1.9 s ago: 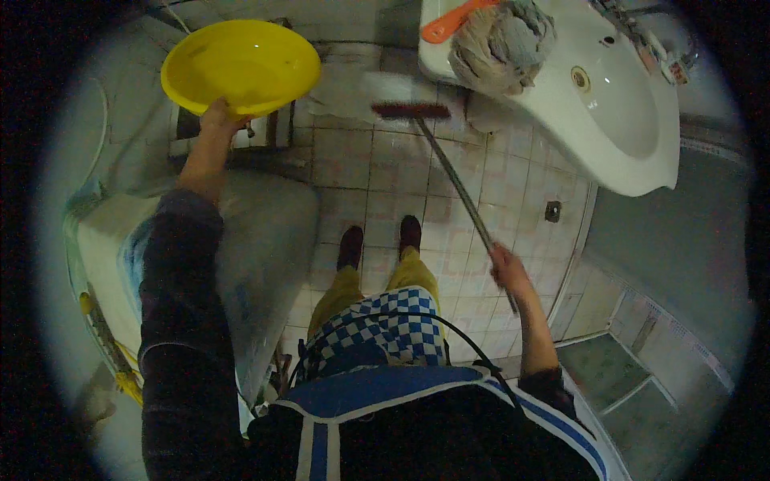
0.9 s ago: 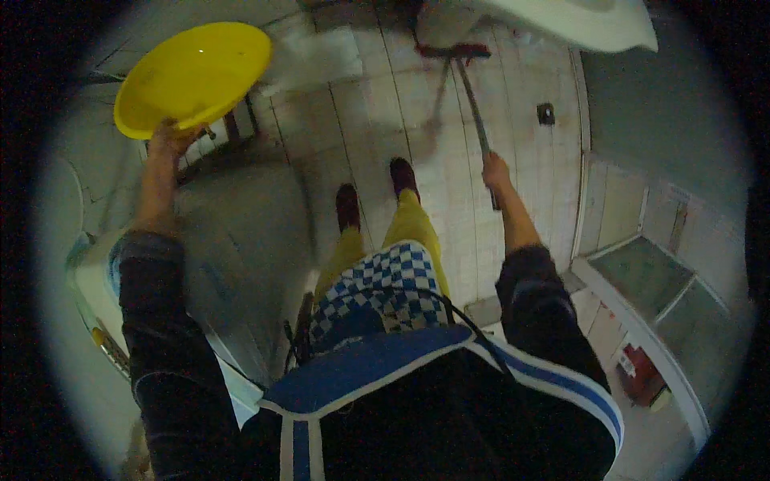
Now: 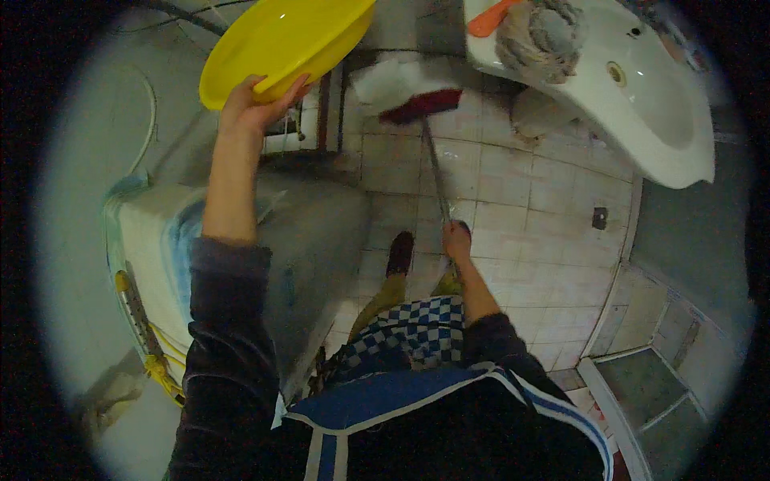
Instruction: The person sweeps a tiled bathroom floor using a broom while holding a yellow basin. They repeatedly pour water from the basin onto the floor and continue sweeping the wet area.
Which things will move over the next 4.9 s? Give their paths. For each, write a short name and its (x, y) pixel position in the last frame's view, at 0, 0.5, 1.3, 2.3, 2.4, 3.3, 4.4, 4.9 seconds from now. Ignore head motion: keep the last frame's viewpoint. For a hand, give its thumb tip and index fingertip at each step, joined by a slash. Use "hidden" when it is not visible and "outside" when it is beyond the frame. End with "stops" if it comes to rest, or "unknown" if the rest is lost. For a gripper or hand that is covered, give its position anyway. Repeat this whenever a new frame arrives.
yellow plastic basin: (286, 46) (294, 39) (273, 61) (303, 27) (313, 18) (299, 33) (301, 35) (290, 45)
red-bristled broom with metal handle: (432, 150) (491, 171) (381, 133) (423, 119) (424, 124) (447, 125) (419, 137) (396, 155)
left hand: (265, 74)/(278, 67) (276, 63)/(298, 58) (262, 56)/(287, 50) (264, 57)/(289, 54) (273, 47)/(298, 48) (272, 53)/(295, 51) (273, 52)/(296, 50) (260, 62)/(281, 56)
right hand: (445, 227)/(451, 223) (516, 250)/(520, 244) (409, 195)/(406, 186) (447, 195)/(445, 185) (448, 194)/(447, 185) (505, 222)/(508, 205) (466, 215)/(466, 202) (420, 227)/(427, 210)

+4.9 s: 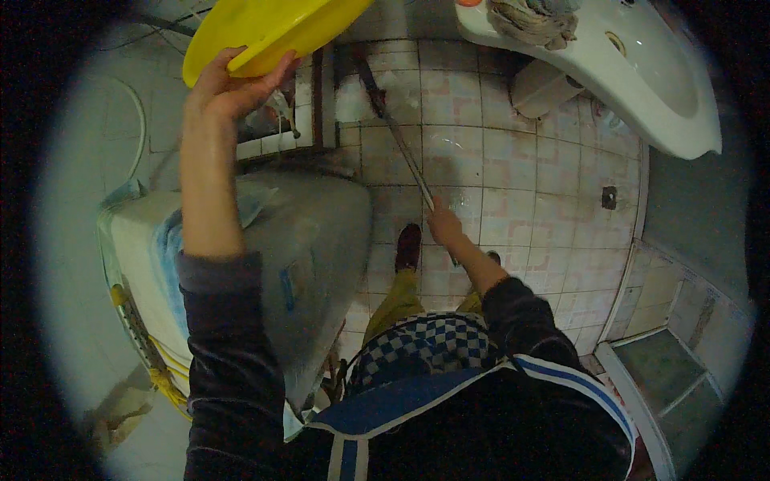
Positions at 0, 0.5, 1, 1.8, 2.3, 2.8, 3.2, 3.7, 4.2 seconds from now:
yellow plastic basin: (277, 29) (291, 27) (270, 48) (298, 3) outside (317, 1) (264, 87) (447, 124) (458, 189)
red-bristled broom with metal handle: (401, 143) (430, 130) (469, 141) (483, 176) (464, 109) (591, 219) (621, 170) (613, 234) (566, 228)
left hand: (245, 48)/(268, 42) (262, 40)/(285, 38) (243, 52)/(269, 39) (262, 35)/(287, 34) (255, 37)/(277, 37) (263, 65)/(281, 64) (231, 237)/(240, 201) (415, 282)/(396, 235) (423, 349)/(399, 311)
right hand: (430, 217)/(436, 199) (464, 206)/(460, 207) (509, 191)/(504, 196) (531, 236)/(531, 244) (477, 144)/(475, 152) (597, 278)/(592, 271) (621, 211)/(618, 221) (613, 293)/(610, 283) (584, 280)/(577, 274)

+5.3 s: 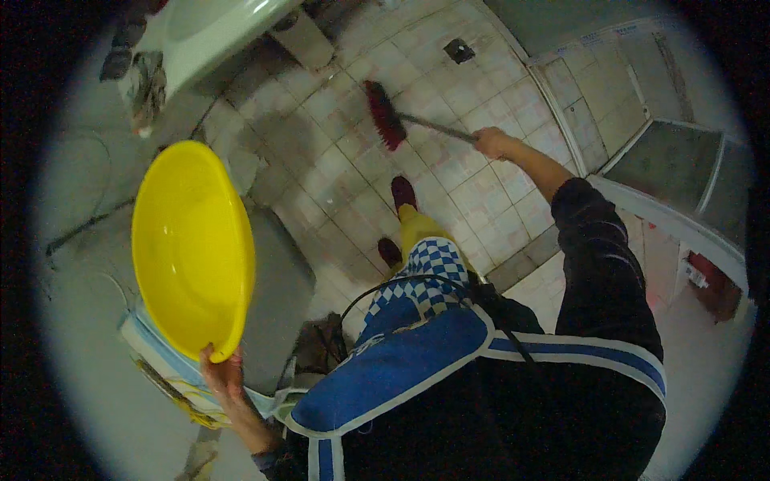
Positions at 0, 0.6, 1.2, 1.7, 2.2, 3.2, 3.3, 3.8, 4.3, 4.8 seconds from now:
yellow plastic basin: (192, 249) (266, 230) (250, 188) (268, 179) (255, 190) (231, 187) (241, 183) (297, 171) (303, 177) (297, 191)
red-bristled broom with metal handle: (425, 124) (435, 151) (468, 125) (399, 346) (447, 199) (408, 178) (434, 141) (570, 220) (525, 93) (488, 92)
left hand: (210, 348)/(205, 325) (239, 304)/(247, 281) (203, 240)/(215, 229) (210, 223)/(223, 213) (208, 238)/(223, 229) (193, 241)/(208, 230) (201, 234)/(216, 224) (253, 235)/(265, 221) (267, 255)/(273, 240) (277, 258)/(288, 246)
right hand: (478, 145)/(479, 146) (476, 221)/(476, 215) (474, 197)/(478, 189) (378, 368)/(379, 372) (426, 236)/(428, 234) (387, 243)/(387, 241) (415, 198)/(413, 197) (543, 250)/(548, 248) (506, 122)/(507, 123) (497, 147)/(499, 139)

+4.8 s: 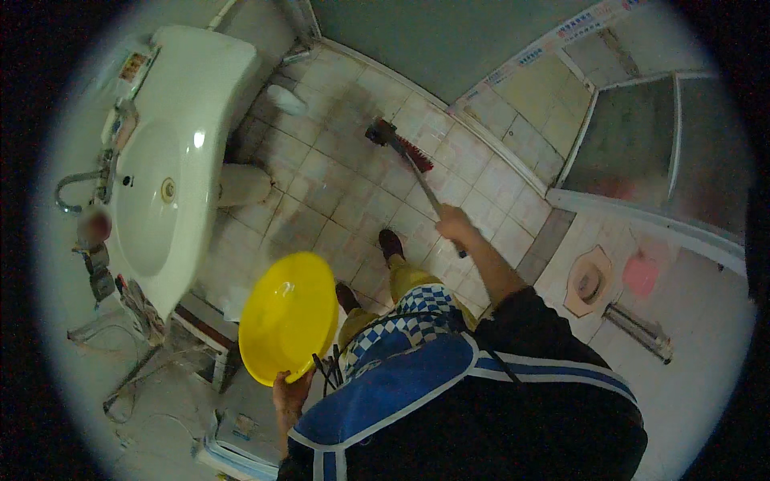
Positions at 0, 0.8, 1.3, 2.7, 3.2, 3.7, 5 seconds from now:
yellow plastic basin: (288, 317) (292, 324) (287, 311) (294, 337) (288, 330) (294, 338) (292, 328)
red-bristled broom with metal handle: (419, 177) (399, 144) (388, 122) (351, 161) (353, 146) (285, 137) (399, 237)
left hand: (288, 373)/(294, 359) (295, 377)/(302, 365) (293, 371)/(295, 359) (305, 387)/(313, 375) (299, 380)/(306, 367) (303, 390)/(308, 380) (286, 378)/(290, 365)
right hand: (439, 227)/(440, 216) (433, 187)/(432, 169) (444, 157)/(439, 139) (423, 157)/(407, 150) (423, 149)/(418, 142) (336, 135)/(335, 131) (438, 300)/(439, 288)

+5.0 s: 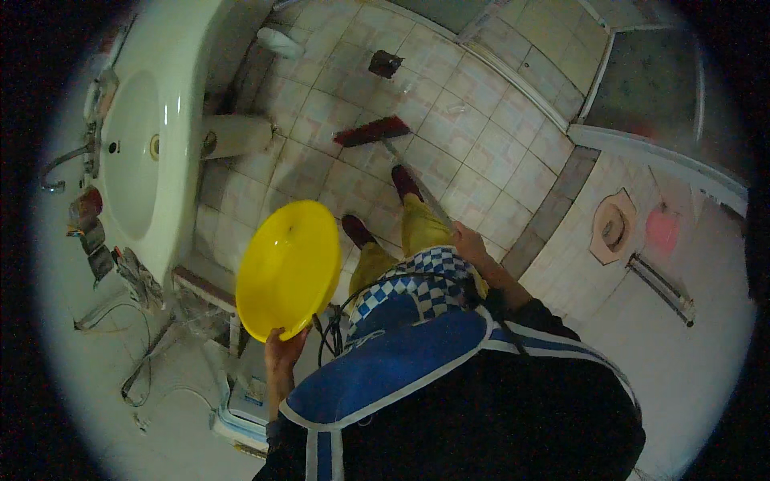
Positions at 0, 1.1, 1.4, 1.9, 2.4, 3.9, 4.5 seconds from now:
yellow plastic basin: (288, 271) (281, 292) (276, 283) (279, 288) (285, 276) (263, 307) (287, 306)
red-bristled broom with metal handle: (405, 166) (380, 127) (371, 85) (393, 81) (420, 49) (306, 150) outside
left hand: (281, 327)/(287, 313) (280, 350)/(284, 337) (274, 341)/(280, 326) (281, 341)/(292, 328) (289, 331)/(298, 317) (270, 342)/(283, 326) (276, 338)/(294, 327)
right hand: (452, 235)/(453, 222) (393, 179)/(395, 179) (399, 136)/(399, 138) (432, 138)/(437, 138) (454, 107)/(454, 115) (415, 147)/(425, 168) (434, 48)/(449, 56)

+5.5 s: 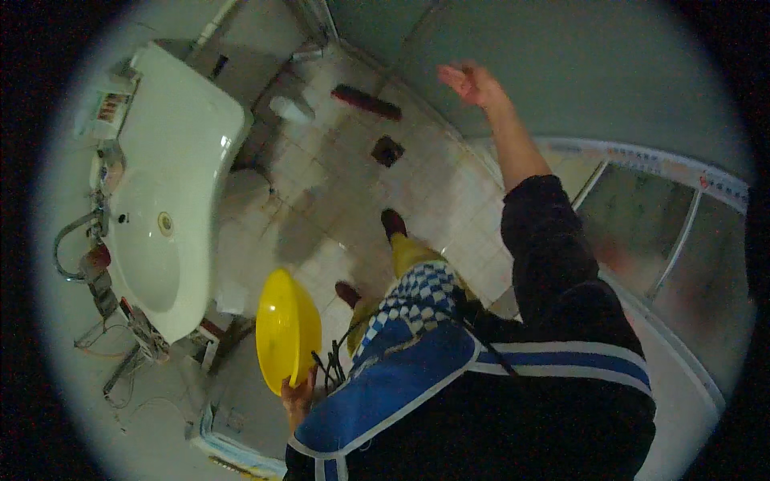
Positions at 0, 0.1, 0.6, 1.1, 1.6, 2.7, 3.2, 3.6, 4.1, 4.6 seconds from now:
yellow plastic basin: (288, 332) (288, 330) (305, 293) (320, 279) (314, 281) (315, 281) (322, 283) (322, 284) (322, 278) (325, 291)
small clear plastic drain cover: hidden hidden hidden hidden hidden (454, 233) (454, 233) (455, 204) (416, 165) (406, 142)
left hand: (287, 377)/(301, 369) (286, 373)/(297, 364) (296, 338)/(302, 333) (314, 320)/(315, 318) (312, 326)/(318, 322) (312, 322)/(318, 321) (315, 325)/(318, 322) (311, 325)/(315, 322) (316, 321)/(316, 317) (317, 334)/(318, 331)
right hand: (466, 64)/(452, 67) (475, 93)/(463, 95) (462, 254)/(459, 258) (431, 200)/(438, 182) (411, 168)/(423, 160) (403, 136)/(409, 130) (463, 227)/(465, 237) (462, 189)/(460, 199) (409, 165)/(424, 153) (400, 148)/(412, 133)

